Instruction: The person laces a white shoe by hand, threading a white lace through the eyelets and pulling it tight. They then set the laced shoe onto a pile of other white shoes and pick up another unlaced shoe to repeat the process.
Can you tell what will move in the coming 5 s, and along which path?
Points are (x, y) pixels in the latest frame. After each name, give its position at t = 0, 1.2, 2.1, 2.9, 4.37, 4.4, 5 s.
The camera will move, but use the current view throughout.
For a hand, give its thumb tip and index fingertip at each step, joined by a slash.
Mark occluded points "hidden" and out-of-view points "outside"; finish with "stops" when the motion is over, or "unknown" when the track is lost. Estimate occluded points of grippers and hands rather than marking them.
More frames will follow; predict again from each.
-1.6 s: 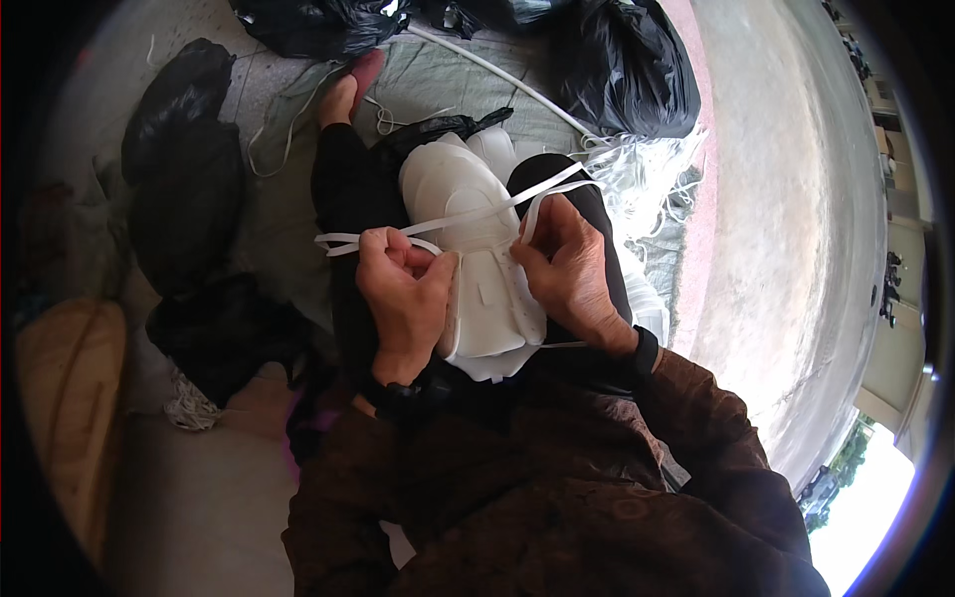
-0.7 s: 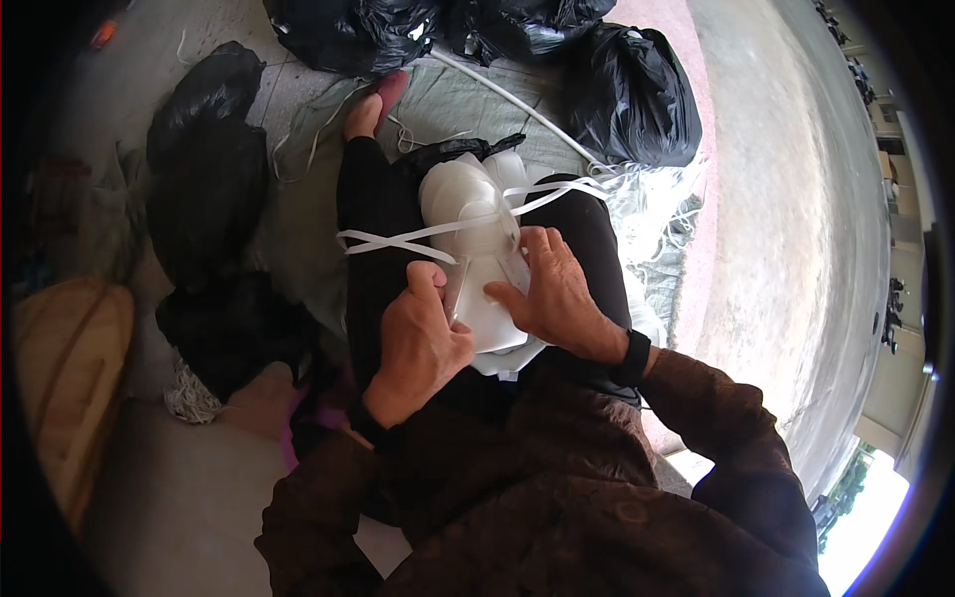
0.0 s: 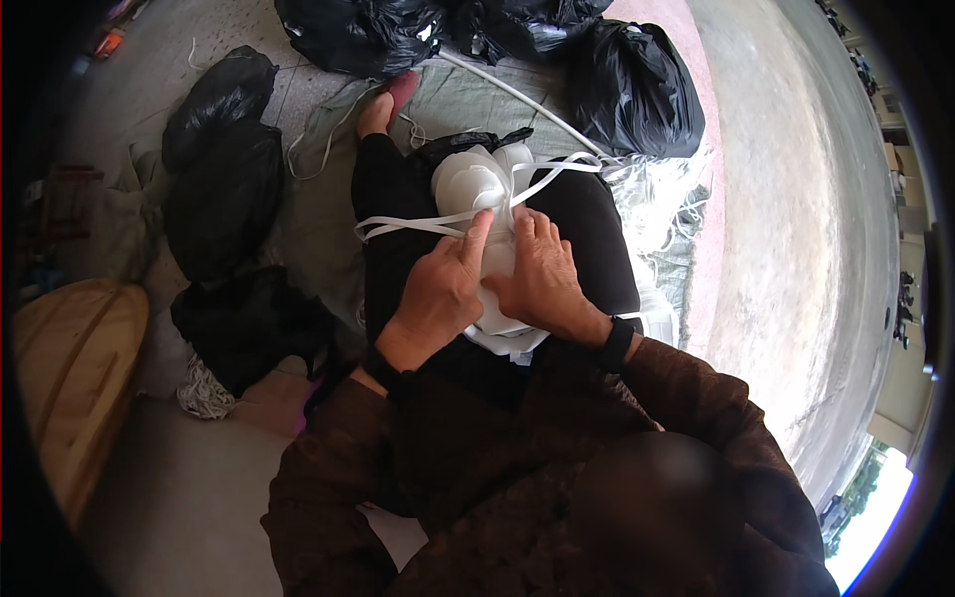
white shoe: (489, 246) (485, 207) (492, 237) (492, 254) (503, 241) stops
white shoelace: (470, 218) (446, 218) (440, 219) (456, 223) (516, 228) stops
left hand: (464, 264)/(492, 207) (516, 274)/(512, 229) (466, 257)/(449, 219) (483, 264)/(476, 219) (523, 245)/(502, 232) (521, 245)/(502, 232) (494, 260)/(485, 255)
right hand: (491, 279)/(522, 209) (520, 293)/(518, 260) (477, 248)/(482, 232) (503, 266)/(507, 246) (529, 250)/(533, 231) (528, 249)/(533, 234) (539, 258)/(545, 235)

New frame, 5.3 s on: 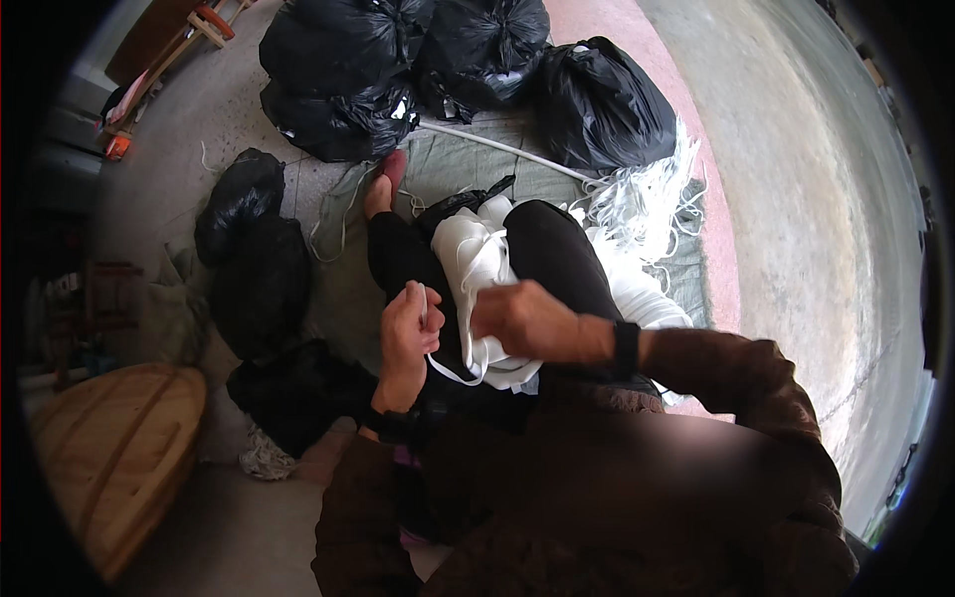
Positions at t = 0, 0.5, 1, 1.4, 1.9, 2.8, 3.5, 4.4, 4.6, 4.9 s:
white shoe: (482, 291) (479, 286) (501, 311) (486, 301) (492, 294) (499, 291) (501, 299) (490, 305) (513, 297) (499, 302)
white shoelace: (472, 321) (479, 287) (494, 234) (477, 293) (482, 290) (480, 300) (475, 291) (485, 304) (488, 302) (466, 306)
left hand: (428, 281)/(441, 306) (474, 311)/(477, 310) (518, 260)/(503, 225) (310, 397)/(299, 389) (492, 331)/(485, 309) (487, 318)/(473, 303) (424, 297)/(403, 313) (211, 434)/(207, 431) (283, 338)/(287, 328) (451, 326)/(457, 327)
right hand: (490, 342)/(482, 336) (473, 309)/(473, 303) outside (730, 202)/(737, 217) (507, 283)/(509, 273) (502, 284)/(500, 266) (514, 272)/(524, 264) (519, 292)/(511, 286) (516, 295)/(511, 288) (516, 296)/(522, 295)

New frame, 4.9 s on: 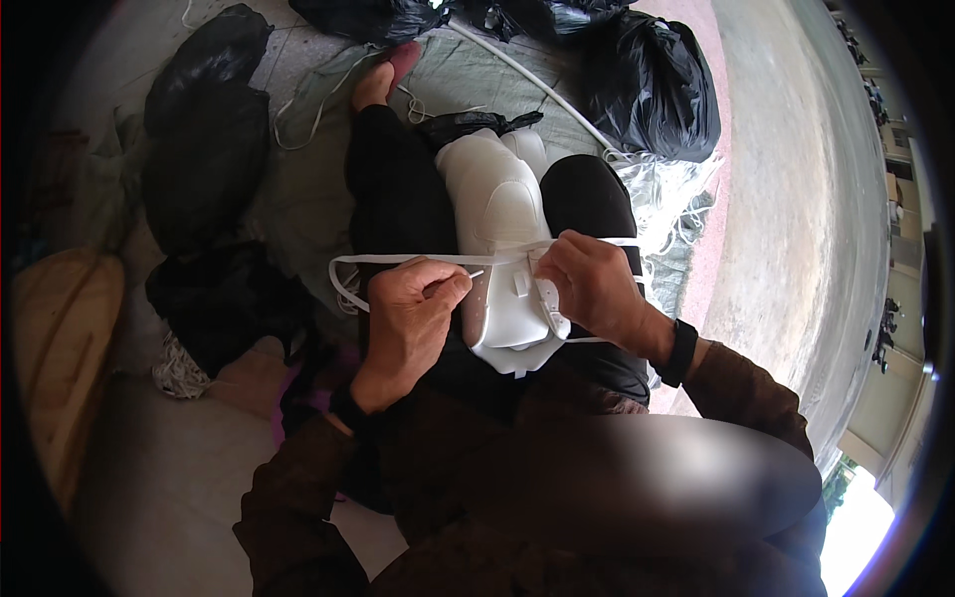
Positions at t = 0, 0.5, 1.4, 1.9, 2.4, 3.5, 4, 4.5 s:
white shoe: (500, 251) (507, 253) (501, 250) (504, 239) (515, 223) (495, 244) (494, 245) (508, 249)
white shoelace: (485, 257) (514, 251) (516, 250) (516, 247) (440, 243) (543, 243) (482, 253) (524, 249)
left hand: (462, 278)/(467, 280) (472, 277)/(471, 269) (481, 283)/(480, 264) (469, 271)/(486, 247) (531, 266)/(528, 263) (524, 297)/(480, 246) (209, 283)/(206, 288) (254, 213)/(236, 256)
right hand: (547, 262)/(556, 265) (546, 257)/(561, 255) (547, 279)/(548, 247) (563, 263)/(558, 245) (549, 267)/(547, 257) (745, 225)/(737, 231) (543, 239)/(551, 234) (571, 270)/(580, 266)

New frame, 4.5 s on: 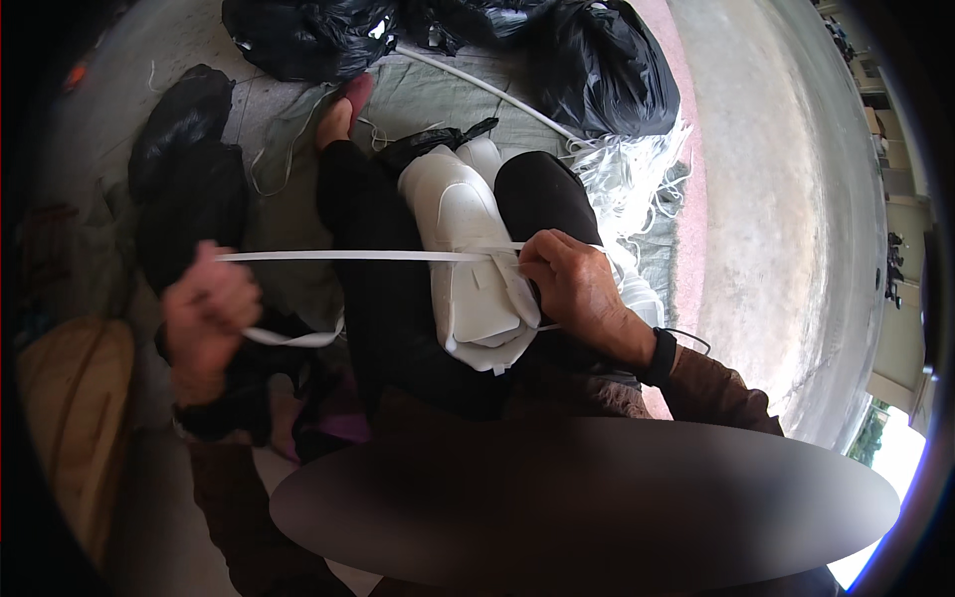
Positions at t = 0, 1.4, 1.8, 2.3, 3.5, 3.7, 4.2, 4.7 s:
white shoelace: (463, 257) (452, 269) (460, 252) (464, 255) (418, 281) (424, 280) (468, 258) (484, 254)
left hand: (222, 274)/(213, 313) (431, 310)/(434, 260) (421, 298)/(440, 258) (427, 305)/(439, 289) (325, 290)/(332, 288) (364, 292)/(368, 287) (447, 300)/(451, 291) (464, 287)/(464, 287)
right hand: (521, 267)/(528, 261) (512, 288)/(507, 268) (504, 277)/(499, 266) (515, 289)/(503, 280) (466, 305)/(470, 284) (456, 301)/(457, 286) (449, 473)/(446, 450) (508, 330)/(516, 316)

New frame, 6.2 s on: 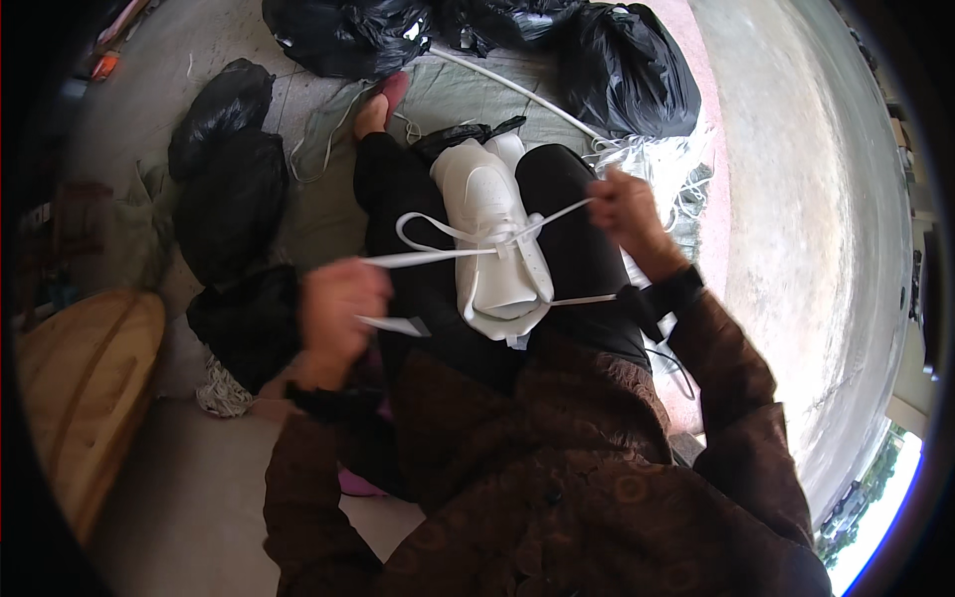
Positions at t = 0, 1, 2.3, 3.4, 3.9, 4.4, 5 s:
left hand: (324, 269)/(326, 279) (469, 248)/(452, 251) (279, 349)/(277, 368) (451, 262)/(438, 256) (465, 259)/(439, 243) (468, 287)/(455, 244) (457, 282)/(449, 246)
right hand: (623, 170)/(620, 191) (512, 204)/(526, 198) (605, 231)/(612, 225) (531, 247)/(531, 260) (532, 252)/(544, 232) (521, 278)/(538, 238) (521, 263)/(519, 252)

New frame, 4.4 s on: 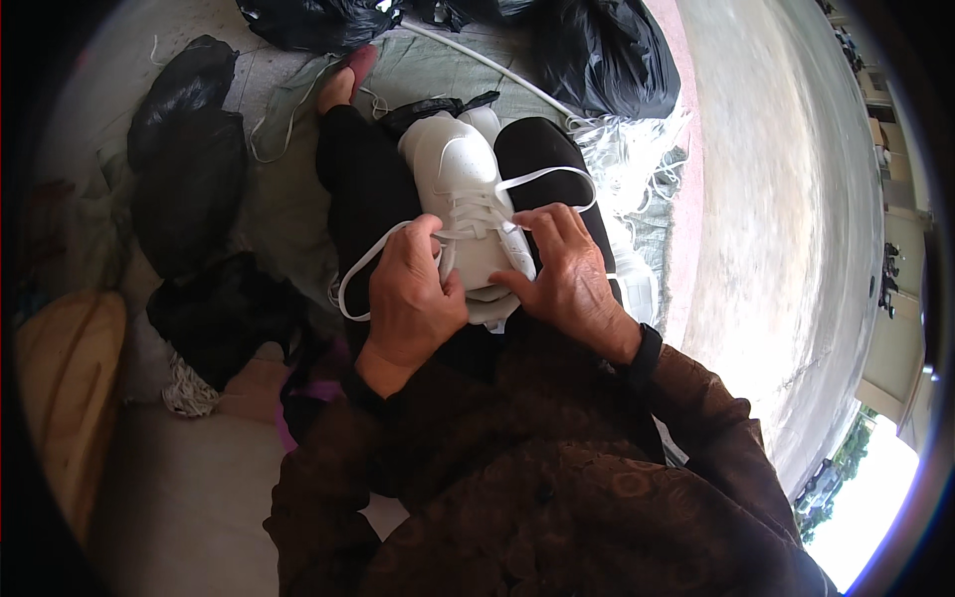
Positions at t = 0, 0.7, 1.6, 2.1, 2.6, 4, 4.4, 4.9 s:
white shoelace: (475, 212) (470, 213) (443, 238) (484, 236) (480, 233) (502, 211) (508, 212) (505, 223)
left hand: (452, 266)/(440, 218) (439, 261)/(431, 221) (499, 285)/(504, 309) (323, 279)/(329, 313) (430, 271)/(424, 293) (308, 277)/(315, 281) (503, 221)/(474, 209) (500, 222)/(493, 221)
right hand: (509, 257)/(530, 214) (509, 241)/(507, 229) (454, 216)/(470, 204) (573, 191)/(582, 194) (539, 241)/(524, 236) (521, 224)/(536, 224) (520, 237)/(536, 228) (507, 225)/(513, 222)

